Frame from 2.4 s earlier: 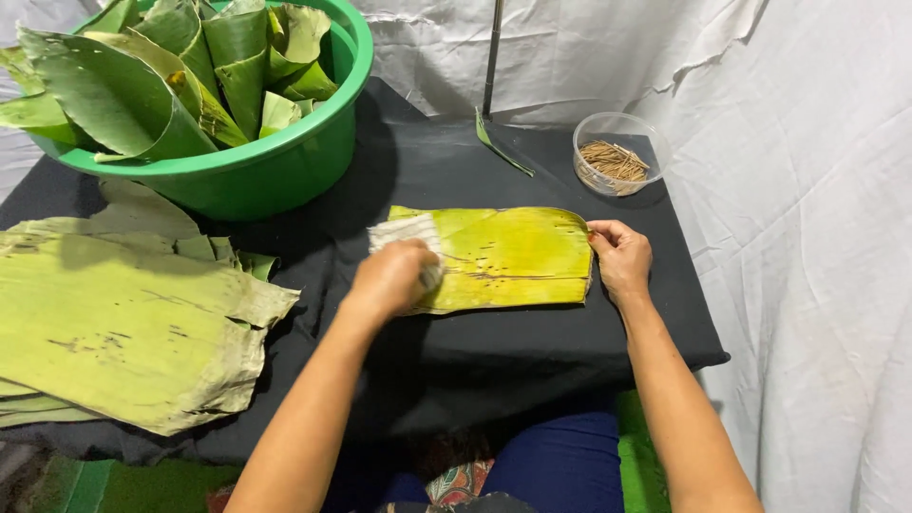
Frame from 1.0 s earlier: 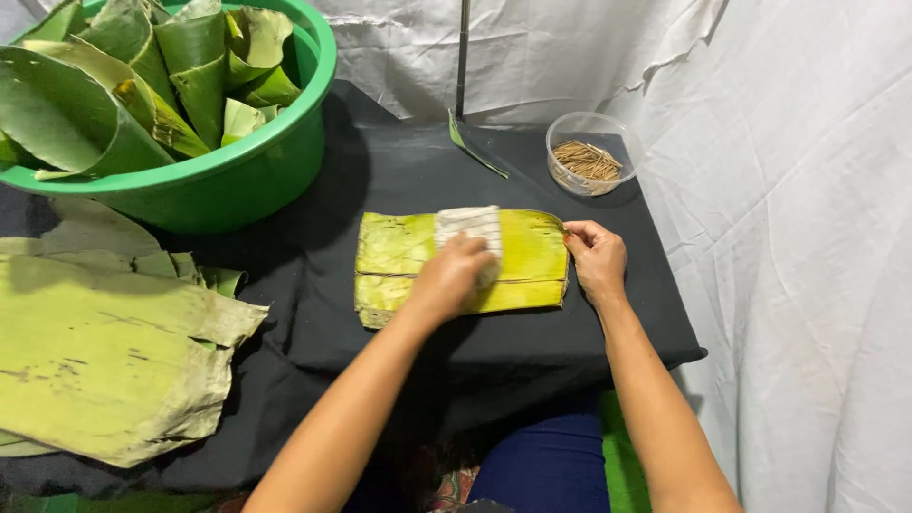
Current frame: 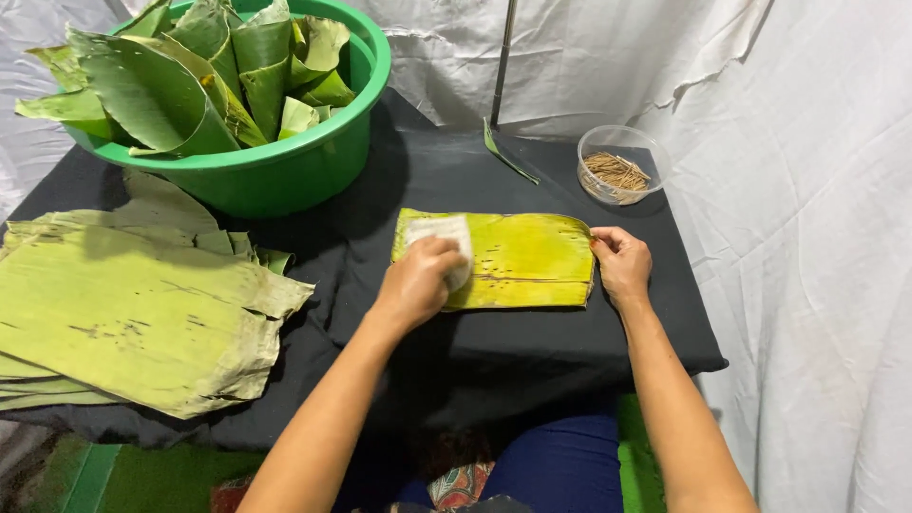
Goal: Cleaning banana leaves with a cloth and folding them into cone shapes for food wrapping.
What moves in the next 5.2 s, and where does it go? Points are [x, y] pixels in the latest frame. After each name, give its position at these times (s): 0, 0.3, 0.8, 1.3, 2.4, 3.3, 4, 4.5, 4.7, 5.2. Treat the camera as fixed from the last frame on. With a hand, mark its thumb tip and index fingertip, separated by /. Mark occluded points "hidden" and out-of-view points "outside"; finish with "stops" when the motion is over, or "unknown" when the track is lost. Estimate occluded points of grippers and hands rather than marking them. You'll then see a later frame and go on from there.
yellow-green banana leaf: [494, 261] [494, 261] [494, 261] [494, 261] [497, 221] [476, 249] [480, 245] [465, 241] [472, 271] [474, 278]
white checkered cloth: [440, 245] [510, 242] [499, 247] [573, 228] [629, 248] stops
left hand: [434, 276]/[463, 269] [492, 273]/[524, 256] [416, 251]/[399, 218] [404, 249]/[394, 214] [387, 220]/[393, 204] [402, 250]/[413, 205] [391, 216]/[372, 164] [433, 252]/[430, 238] [441, 259]/[443, 247] [432, 246]/[448, 228]
right hand: [592, 246]/[591, 233] [596, 244]/[594, 231] [525, 239]/[529, 229] [585, 265]/[568, 241] [625, 220]/[615, 212] [519, 283]/[522, 244] [563, 229]/[558, 219] [534, 253]/[535, 243] [532, 228]/[533, 217] [547, 228]/[551, 217]

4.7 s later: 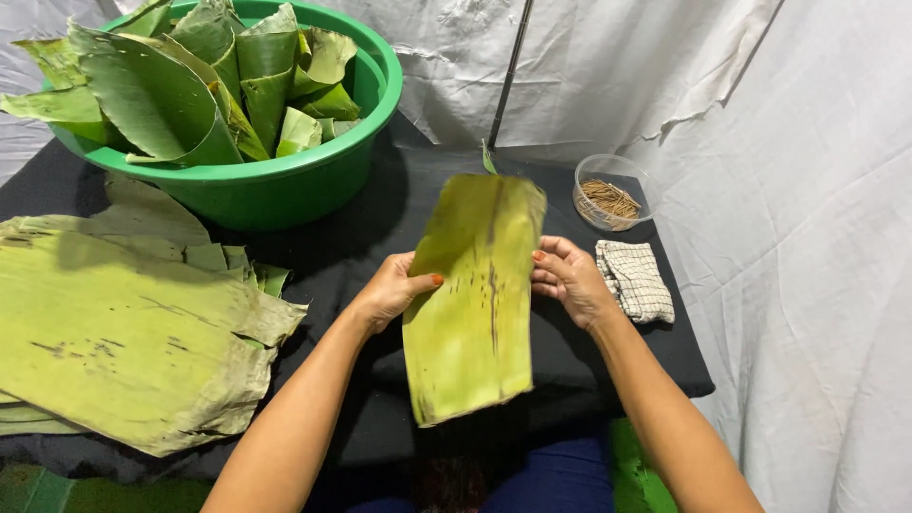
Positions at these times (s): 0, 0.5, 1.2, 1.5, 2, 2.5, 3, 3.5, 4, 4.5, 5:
yellow-green banana leaf: [473, 295] [475, 302] [476, 293] [476, 296] [487, 294] [485, 297] [493, 288] [501, 297] [506, 308] [502, 293] [497, 297]
left hand: [441, 282]/[442, 269] [434, 269]/[450, 251] [429, 268]/[449, 238] [432, 267]/[441, 226] [440, 277]/[449, 248] [445, 272]/[456, 249] [435, 272]/[454, 247] [433, 276]/[452, 256] [440, 270]/[450, 256] [435, 275]/[443, 251] [427, 281]/[442, 262]
right hand: [533, 255]/[532, 243] [544, 254]/[548, 244] [510, 263]/[512, 264] [519, 246]/[526, 253] [525, 244]/[535, 249] [523, 258]/[531, 247] [557, 251]/[559, 229] [540, 266]/[531, 244] [528, 288]/[527, 260] [556, 270]/[534, 251] [541, 294]/[523, 266]

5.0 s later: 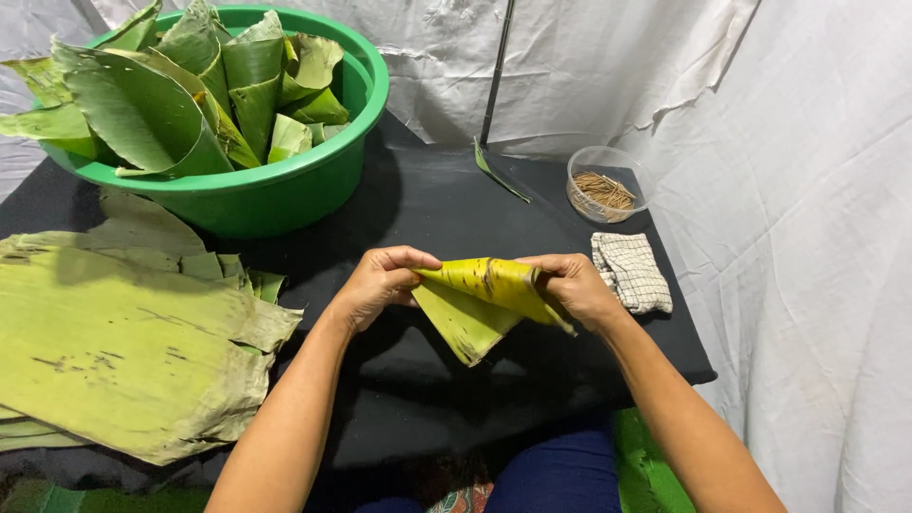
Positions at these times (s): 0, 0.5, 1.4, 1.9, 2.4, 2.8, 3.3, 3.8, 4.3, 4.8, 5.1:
yellow-green banana leaf: [490, 294] [488, 294] [488, 262] [472, 233] [461, 224] [453, 223] [467, 221] [475, 218] [470, 231] [501, 239] [505, 236]
left hand: [421, 281]/[436, 261] [438, 290]/[446, 268] [444, 304]/[466, 248] [438, 250]/[444, 220] [450, 268]/[431, 216] [465, 277]/[420, 218] [466, 262]/[433, 223] [476, 251]/[471, 236] [461, 224]/[450, 226] [505, 263]/[503, 248] [496, 239]/[507, 238]
right hand: [536, 289]/[517, 262] [536, 272]/[518, 241] [530, 222]/[540, 190] [492, 250]/[495, 240] [483, 257]/[497, 232] [476, 262]/[489, 235] [484, 287]/[492, 246] [521, 278]/[501, 263] [516, 291]/[498, 287] [491, 301]/[507, 250] [502, 298]/[514, 253]

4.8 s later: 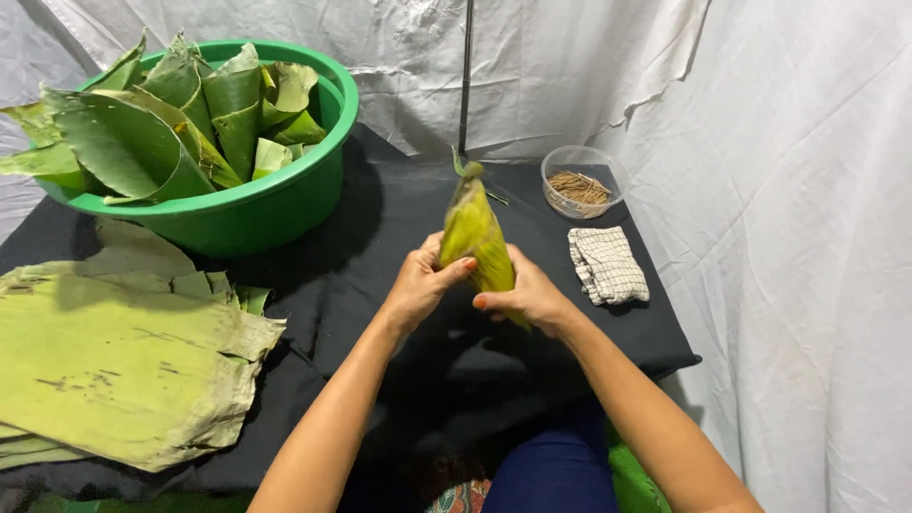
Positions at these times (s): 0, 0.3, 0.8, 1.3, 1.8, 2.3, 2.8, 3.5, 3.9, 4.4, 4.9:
yellow-green banana leaf: [476, 242] [480, 238] [478, 236] [482, 230] [512, 175] [502, 192] [503, 192] [505, 193] [510, 194] [511, 194] [516, 200]
left hand: [479, 264]/[477, 250] [468, 241]/[481, 240] [485, 247]/[484, 245] [479, 225]/[466, 176] [512, 187]/[515, 157] [506, 199]/[502, 174] [506, 198]/[503, 175] [512, 201]/[513, 179] [512, 203]/[514, 181] [512, 208]/[516, 185] [513, 199]/[515, 184]
right hand: [471, 302]/[485, 252] [485, 299]/[493, 255] [498, 291]/[499, 258] [534, 250]/[533, 240] [581, 183]/[580, 170] [561, 215]/[559, 212] [566, 212]/[568, 216] [538, 202]/[534, 199] [534, 209]/[530, 204] stops

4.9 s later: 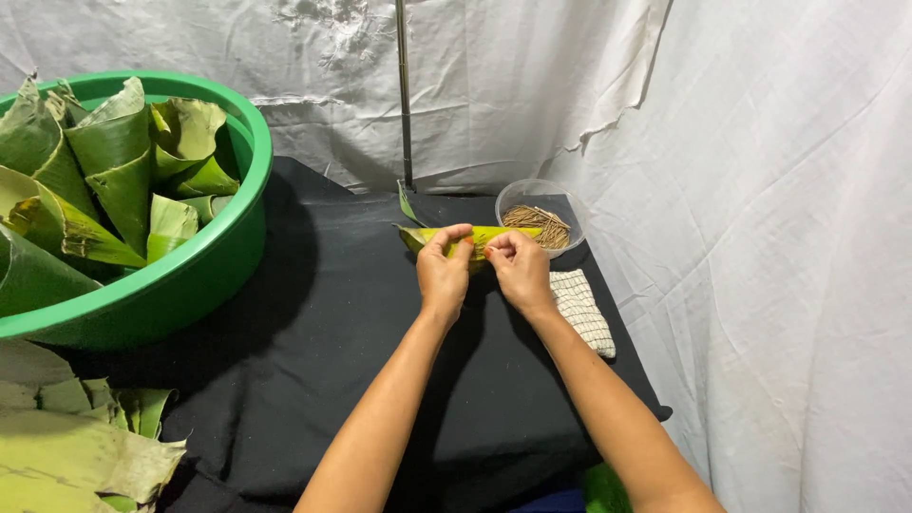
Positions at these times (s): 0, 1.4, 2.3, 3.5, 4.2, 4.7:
yellow-green banana leaf: [470, 242] [455, 243] [402, 302] [388, 307] [418, 323] [425, 302]
left hand: [467, 243]/[469, 225] [451, 255]/[450, 217] [378, 279]/[341, 226] [328, 266]/[315, 251] [378, 318]/[377, 301] [372, 322]/[351, 274]
right hand: [487, 252]/[488, 250] [478, 260]/[498, 236] [443, 360]/[439, 329] [467, 352]/[453, 329] [445, 373]/[451, 313] [469, 354]/[475, 312]

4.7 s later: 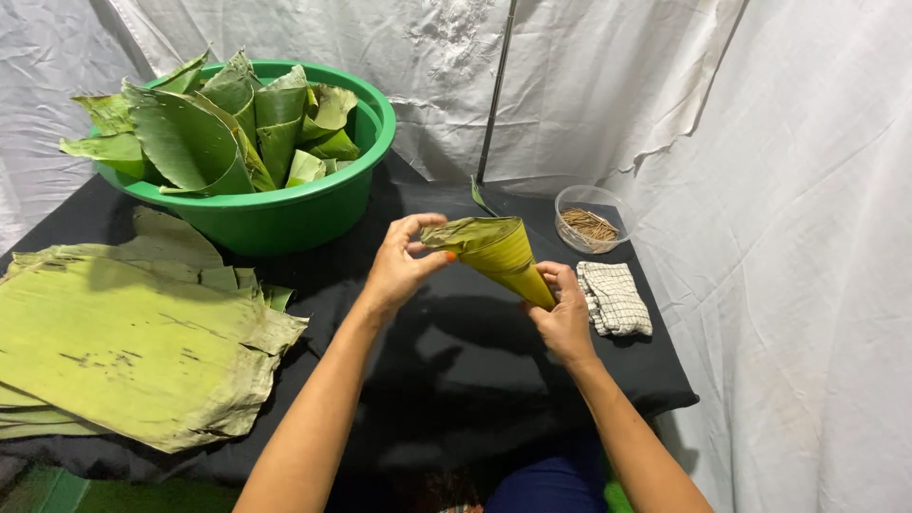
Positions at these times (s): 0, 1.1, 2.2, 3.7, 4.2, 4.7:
yellow-green banana leaf: [496, 254] [486, 255] [493, 229] [517, 271] [525, 262] [521, 256]
left hand: [456, 258]/[444, 221] [486, 261]/[482, 261] [496, 259]/[495, 227] [502, 312]/[504, 234] [480, 308]/[476, 249] [455, 276]/[459, 256]
right hand: [522, 307]/[533, 270] [518, 292]/[508, 265] [493, 307]/[509, 260] [559, 245]/[564, 233] [582, 242]/[591, 235] [585, 251]/[587, 244]

